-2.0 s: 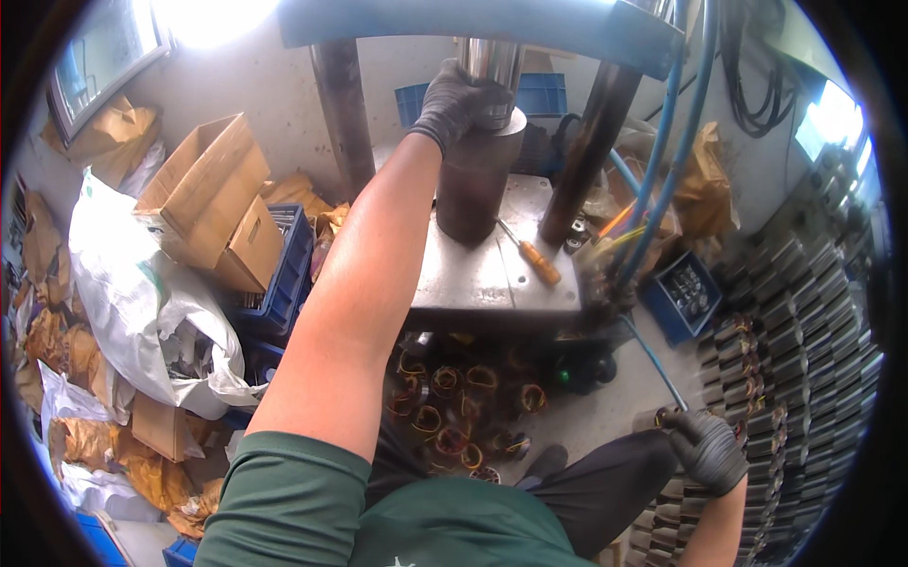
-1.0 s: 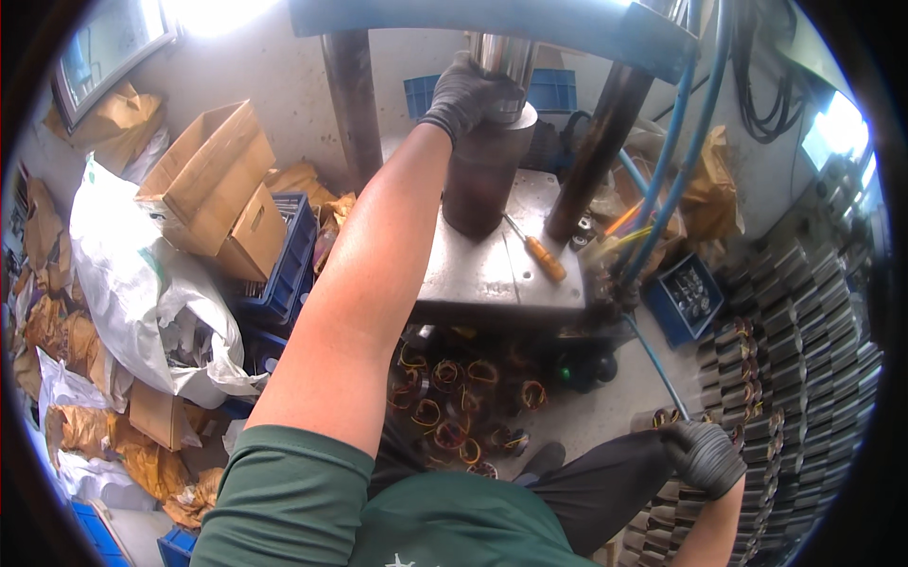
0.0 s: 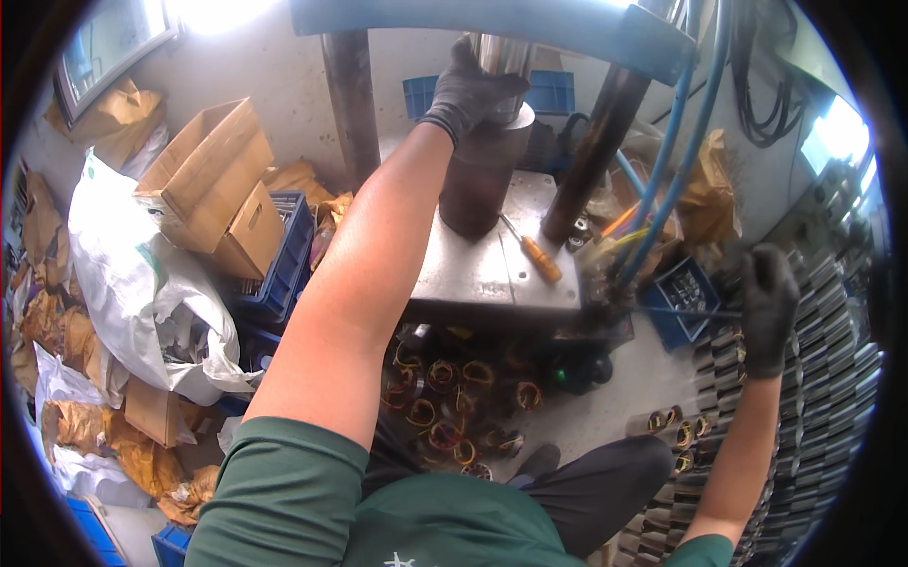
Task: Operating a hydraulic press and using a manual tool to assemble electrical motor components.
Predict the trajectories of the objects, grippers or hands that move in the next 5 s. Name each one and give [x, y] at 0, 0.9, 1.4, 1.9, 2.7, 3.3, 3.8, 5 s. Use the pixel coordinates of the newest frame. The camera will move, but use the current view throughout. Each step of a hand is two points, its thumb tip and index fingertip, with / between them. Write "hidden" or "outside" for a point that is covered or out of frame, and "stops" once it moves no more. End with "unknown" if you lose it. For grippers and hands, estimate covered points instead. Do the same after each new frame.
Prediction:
blue press lever with ball knob: [688, 312] [679, 366] stops
shiny steel motor housing: [502, 64] [449, 238] [451, 241] [458, 256] [447, 253] [554, 371] [659, 385] hidden
left hand: [524, 84]/[474, 48] [460, 235]/[450, 234] [421, 197]/[394, 207] [434, 211]/[415, 194] [421, 201]/[412, 202] [547, 384]/[564, 356] [449, 257]/[459, 247] [449, 259]/[451, 248]
right hand: [748, 260]/[754, 253] [559, 383]/[574, 342] [453, 280]/[476, 229] [473, 298]/[492, 236] [509, 113]/[547, 88] [542, 379]/[528, 365] [675, 397]/[672, 397] [650, 401]/[646, 402]

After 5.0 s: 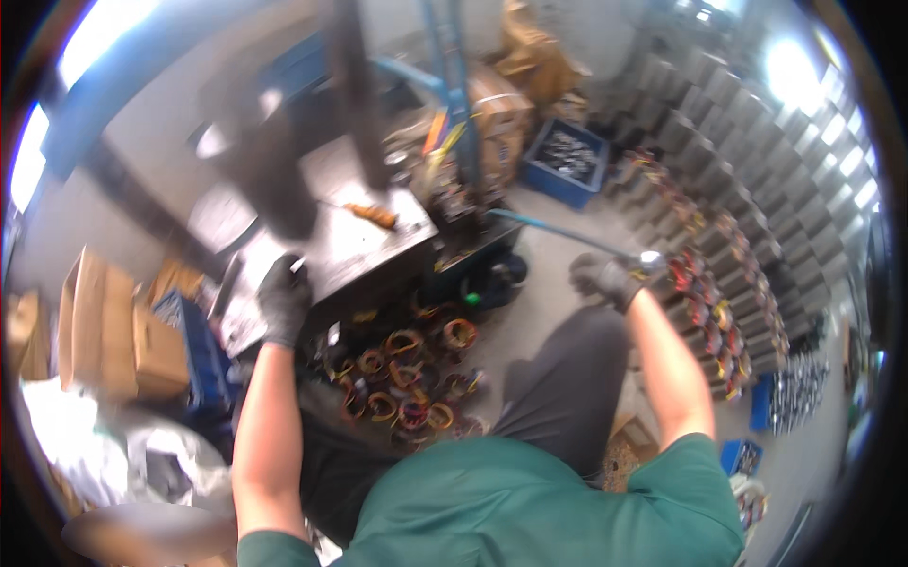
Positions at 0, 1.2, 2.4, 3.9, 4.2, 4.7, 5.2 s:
wound stator with coloured wires: hidden hidden [366, 287] [321, 283] [310, 274] [336, 289] [367, 267]
left hand: [304, 264]/[300, 253] [324, 256]/[314, 244] [369, 293]/[352, 270] [311, 277]/[311, 253] [313, 273]/[304, 246] [325, 292]/[326, 262] [341, 274]/[363, 269]
right hand: [579, 273]/[577, 275] [421, 358]/[413, 343] [370, 277]/[368, 275] [379, 275]/[369, 259] [386, 270]/[377, 256] [380, 285]/[372, 257] [380, 289]/[380, 228]

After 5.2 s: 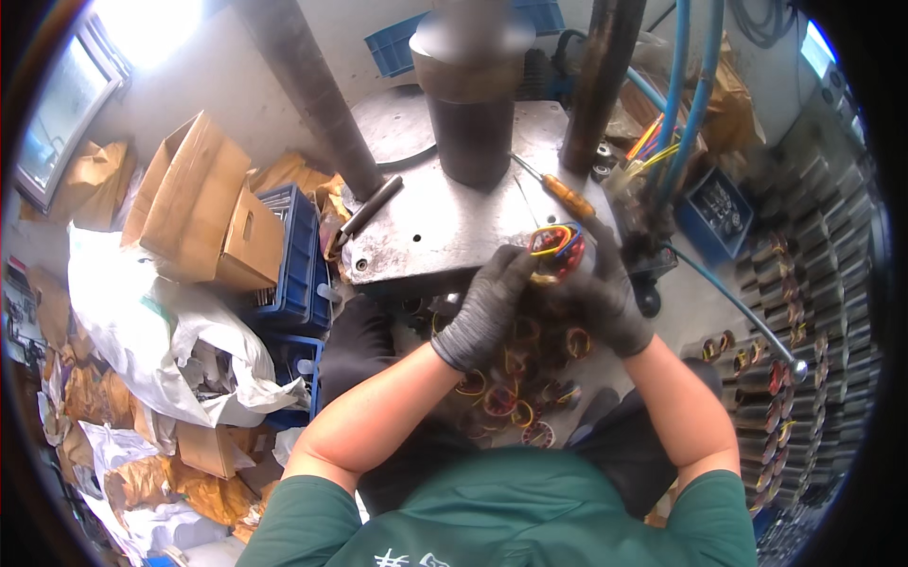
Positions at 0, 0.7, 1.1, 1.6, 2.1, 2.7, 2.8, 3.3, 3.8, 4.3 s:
wound stator with coloured wires: [558, 254] [573, 276] [575, 283] [576, 285] [587, 281] [587, 290] [584, 289] [552, 260] [475, 208] [458, 201]
left hand: [533, 250]/[547, 253] [556, 284]/[571, 263] [576, 295]/[562, 245] [576, 292]/[569, 259] [576, 295]/[557, 241] [583, 320]/[570, 235] [581, 320]/[568, 235] [569, 294]/[544, 231] [435, 204]/[493, 198] [411, 201]/[490, 193]
right hand: [570, 285]/[580, 218] [593, 270]/[572, 235] [591, 293]/[573, 232] [589, 304]/[576, 228] [623, 258]/[589, 224] [626, 270]/[598, 210] [625, 263]/[592, 210] [601, 262]/[580, 236] [563, 270]/[548, 236] [591, 237]/[581, 225]

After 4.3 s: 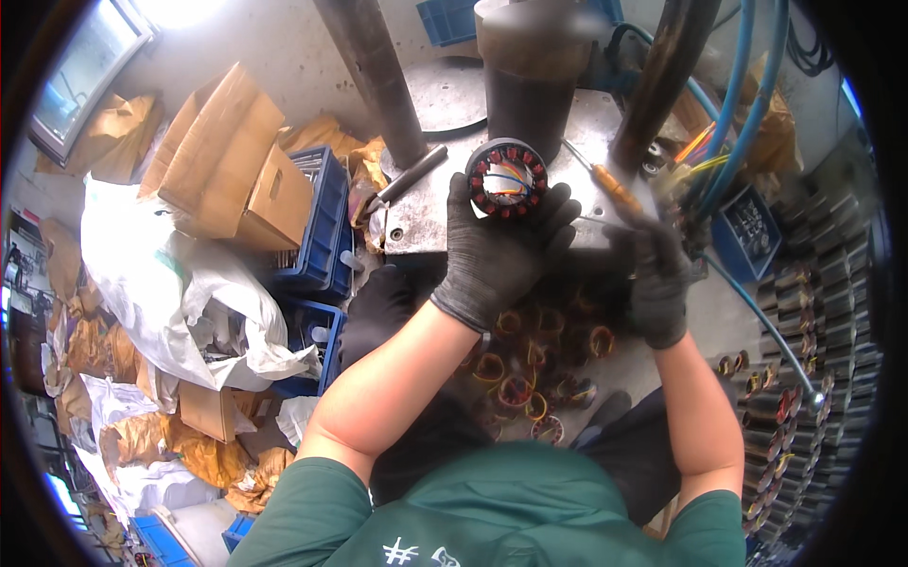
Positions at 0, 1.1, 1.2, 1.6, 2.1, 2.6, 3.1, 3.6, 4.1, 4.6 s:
wound stator with coloured wires: [506, 179] [532, 195] [535, 196] [535, 200] [539, 204] [527, 194] [535, 204] [541, 212] [534, 197] [543, 199]
thin metal pick tool: [617, 225] [560, 250] [560, 252] [561, 251] [559, 259] [554, 256] [555, 258] [555, 252] [550, 246] [556, 252]
left hand: [457, 172]/[540, 174] [474, 192]/[560, 187] [474, 193]/[562, 191] [474, 197]/[559, 193] [483, 197]/[559, 197] [471, 191]/[554, 191] [483, 194]/[548, 192] [487, 205]/[549, 198] [479, 189]/[555, 191] [489, 188]/[561, 198]
right hand: [639, 234]/[629, 220] [565, 304]/[563, 286] [562, 308]/[561, 288] [567, 305]/[564, 285] [552, 321]/[549, 293] [553, 324]/[549, 296] [555, 314]/[547, 288] [553, 302]/[549, 279] [553, 301]/[543, 278] [561, 300]/[551, 280]

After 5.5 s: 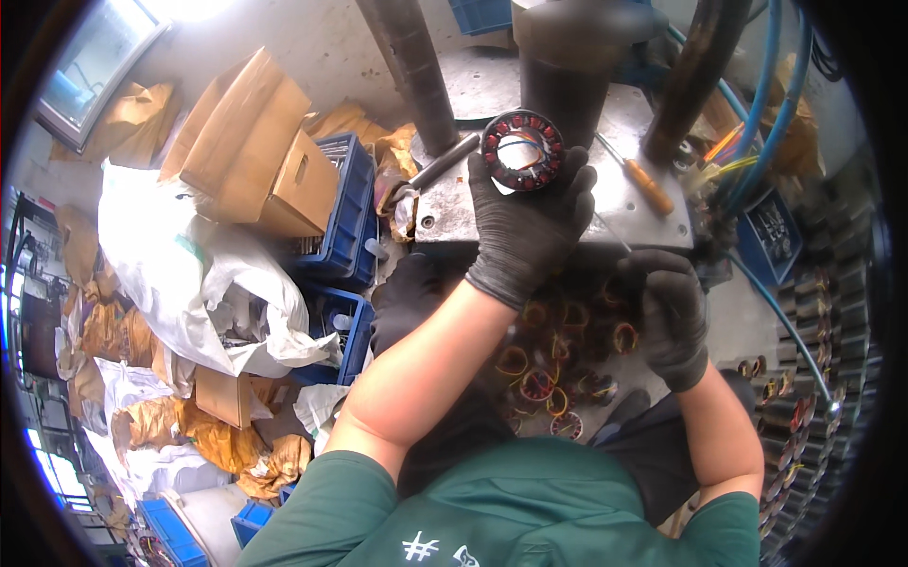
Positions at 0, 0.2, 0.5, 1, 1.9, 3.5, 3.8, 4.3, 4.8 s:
wound stator with coloured wires: [522, 150] [525, 151] [534, 150] [535, 150] [581, 178] [580, 189] [571, 182] [584, 191] [588, 192]
thin metal pick tool: [624, 245] [628, 241] [634, 242] [635, 250] [671, 225] [641, 223] [671, 225] [676, 226] [672, 214]
left hand: [470, 150]/[550, 139] [474, 152]/[554, 142] [479, 153]/[565, 144] [483, 149]/[573, 145] [527, 168]/[609, 183] [529, 162]/[598, 166] [519, 160]/[591, 172] [539, 163]/[606, 189] [540, 160]/[607, 184]
right hand: [646, 286]/[645, 280] [655, 281]/[654, 277] [657, 279]/[653, 272] [652, 277]/[646, 265] [709, 269]/[707, 242] [672, 254]/[662, 235] [709, 252]/[706, 228] [700, 242]/[692, 218] [711, 230]/[698, 209]

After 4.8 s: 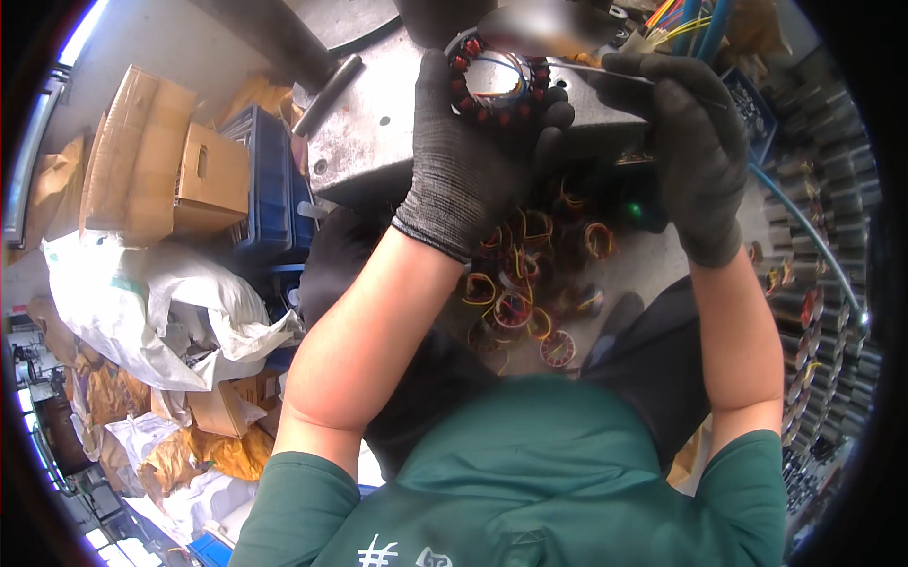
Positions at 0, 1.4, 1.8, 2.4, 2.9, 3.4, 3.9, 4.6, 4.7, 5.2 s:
wound stator with coloured wires: [497, 77] [494, 82] [483, 77] [460, 62] [447, 58] [453, 52] [445, 59] [415, 58] [414, 54] [420, 50]
thin metal pick tool: [610, 72] [561, 91] [562, 93] [618, 90] [649, 115] [547, 85] [545, 88] [573, 108] [581, 94] hidden
left hand: [419, 54]/[523, 64] [428, 45]/[521, 63] [426, 46]/[502, 49] [382, 58]/[498, 52] [367, 64]/[487, 40] [380, 62]/[501, 31] [375, 59]/[497, 31] [350, 69]/[455, 35] [345, 69]/[450, 31] [374, 60]/[462, 30]
right hand: [673, 86]/[648, 60] [612, 116]/[595, 96] [622, 129]/[607, 107] [656, 104]/[640, 84] [686, 149]/[673, 120] [617, 139]/[604, 116] [623, 144]/[604, 122] [645, 167]/[637, 147] [630, 128]/[623, 108] [539, 131]/[533, 107]

